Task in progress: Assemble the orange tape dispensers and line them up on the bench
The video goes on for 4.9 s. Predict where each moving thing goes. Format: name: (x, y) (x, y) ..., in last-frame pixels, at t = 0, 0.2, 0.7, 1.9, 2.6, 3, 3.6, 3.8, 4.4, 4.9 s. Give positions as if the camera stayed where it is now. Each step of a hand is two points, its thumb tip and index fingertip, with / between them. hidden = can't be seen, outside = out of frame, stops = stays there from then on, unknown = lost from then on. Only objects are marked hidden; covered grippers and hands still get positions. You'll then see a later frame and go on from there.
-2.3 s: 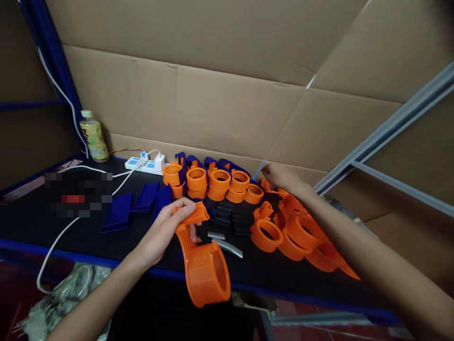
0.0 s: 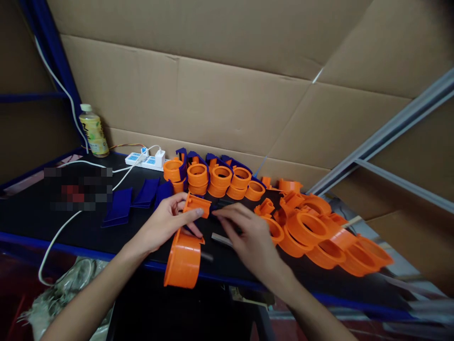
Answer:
orange tape dispenser frame: (186, 246) (186, 233) (182, 237) (188, 251) (179, 240) (187, 238) (195, 241) (190, 239) (158, 222) (160, 229)
serrated metal blade: (206, 256) (206, 256) (204, 257) (201, 201) (192, 190) (192, 189) (195, 193) (191, 191) (157, 170) (164, 177)
black roller: hidden hidden hidden hidden hidden (226, 197) (197, 200) (192, 196) (160, 178) (171, 184)
left hand: (204, 209)/(202, 204) (199, 198)/(194, 195) (198, 200)/(196, 197) (210, 212)/(209, 208) (196, 197)/(194, 196) (198, 196)/(196, 195) (206, 202)/(201, 198) (196, 194)/(196, 193) (157, 169)/(168, 185) (172, 179)/(180, 184)
right hand: (226, 216)/(215, 214) (219, 254)/(207, 245) (215, 259)/(209, 260) (214, 205)/(208, 200) (230, 209)/(224, 204) (229, 200)/(226, 194) (210, 205)/(199, 197) (210, 210)/(194, 199) (197, 236)/(186, 228) (197, 231)/(183, 224)

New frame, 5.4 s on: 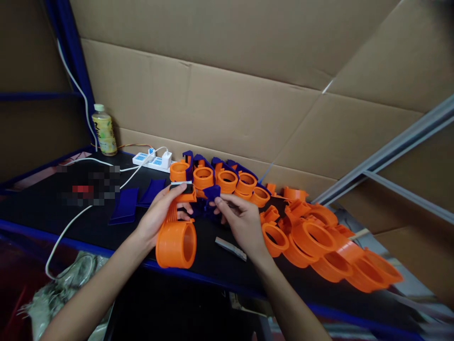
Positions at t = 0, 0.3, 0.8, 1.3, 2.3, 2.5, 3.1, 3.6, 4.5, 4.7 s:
orange tape dispenser frame: (176, 232) (184, 242) (184, 247) (184, 252) (189, 240) (169, 224) (129, 233) (155, 224) (194, 212) (198, 217)
serrated metal blade: (181, 183) (188, 190) (193, 195) (196, 197) (180, 185) (139, 168) (124, 164) hidden hidden hidden
black roller: (184, 189) (189, 194) (198, 201) (195, 203) (183, 191) (143, 175) (126, 173) hidden hidden hidden
small blue end cap: (212, 193) (200, 196) (208, 202) (211, 206) (199, 196) (163, 175) (146, 180) (151, 182) (161, 186) (166, 189)
blue plastic cover plate: hidden hidden hidden hidden hidden hidden (168, 199) (175, 198) (202, 193) (202, 198)
left hand: (188, 185)/(191, 188) (196, 191)/(198, 193) (201, 195)/(201, 198) (203, 212)/(200, 204) (179, 206)/(190, 186) (126, 187)/(154, 165) (102, 159)/(144, 161) unknown
right hand: (214, 200)/(210, 196) (208, 206)/(202, 197) (209, 211)/(207, 194) (211, 217)/(210, 198) (229, 222)/(213, 213) (209, 233)/(201, 239) (186, 210)/(184, 209) (178, 195)/(179, 184) (225, 211)/(216, 204) (225, 214)/(215, 206)

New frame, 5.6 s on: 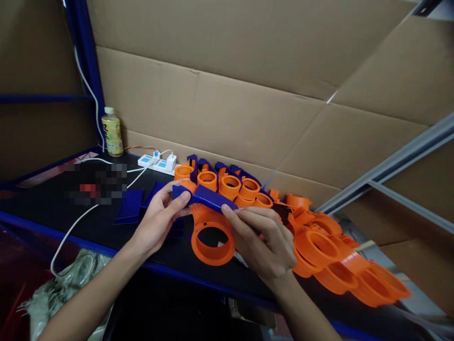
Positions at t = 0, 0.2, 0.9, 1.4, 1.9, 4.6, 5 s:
orange tape dispenser frame: (207, 227) (207, 227) (196, 248) (197, 220) (288, 191) (271, 191) (271, 191)
orange tape dispenser frame: (297, 202) (297, 202) (297, 202) (297, 202) hidden hidden (309, 167)
serrated metal blade: hidden hidden (177, 241) (173, 211) hidden hidden hidden
small blue end cap: (180, 193) (180, 199) (180, 275) (179, 232) (261, 165) hidden hidden
blue plastic cover plate: (214, 200) (214, 204) (223, 252) (221, 225) (289, 172) (273, 182) (273, 182)
left hand: (189, 191)/(192, 185) (192, 200)/(189, 182) (206, 287)/(206, 219) (205, 235)/(190, 189) (195, 196)/(206, 188) (214, 220)/(225, 221) (209, 214)/(221, 214)
right hand: (233, 215)/(227, 207) (231, 222)/(221, 215) (225, 236)/(227, 233) (224, 241)/(223, 214) (296, 182)/(296, 183) unknown

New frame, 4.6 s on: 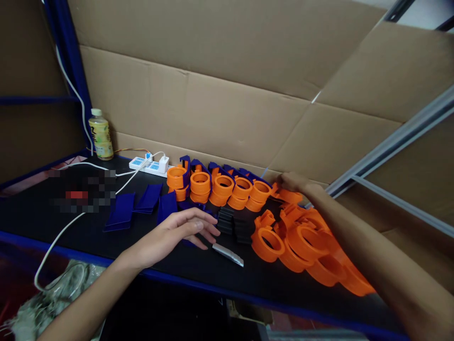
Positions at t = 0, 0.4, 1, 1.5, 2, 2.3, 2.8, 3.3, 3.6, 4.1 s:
orange tape dispenser frame: hidden (298, 165) (203, 225) (178, 238) (182, 248) (181, 249) (181, 250) (191, 258) (198, 269) hidden
serrated metal blade: hidden hidden hidden (219, 248) (218, 248) (222, 250) (221, 250) (236, 219) (223, 218) (206, 203)
left hand: (207, 222)/(218, 222) (202, 216)/(214, 215) (201, 226)/(196, 196) (187, 198)/(188, 197) (196, 206)/(193, 194) (197, 207)/(194, 194) (199, 208)/(196, 197) (208, 219)/(202, 205) (215, 228)/(209, 213) unknown

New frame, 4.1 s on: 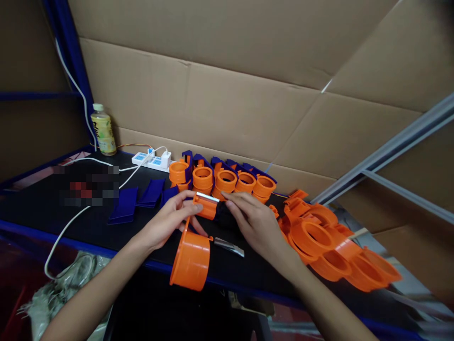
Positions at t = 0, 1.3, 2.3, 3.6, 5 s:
orange tape dispenser frame: hidden (198, 248) (185, 231) (191, 242) (179, 251)
serrated metal blade: (208, 197) (207, 198) (190, 183) (193, 190) (202, 198)
black roller: hidden (207, 204) (190, 189) (196, 197) (200, 204)
small blue end cap: hidden hidden hidden (211, 190) (210, 211)
right hand: (228, 205)/(221, 198) (222, 210)/(215, 203) (221, 212)/(204, 200) (218, 191)/(218, 190) (215, 219)/(208, 200)

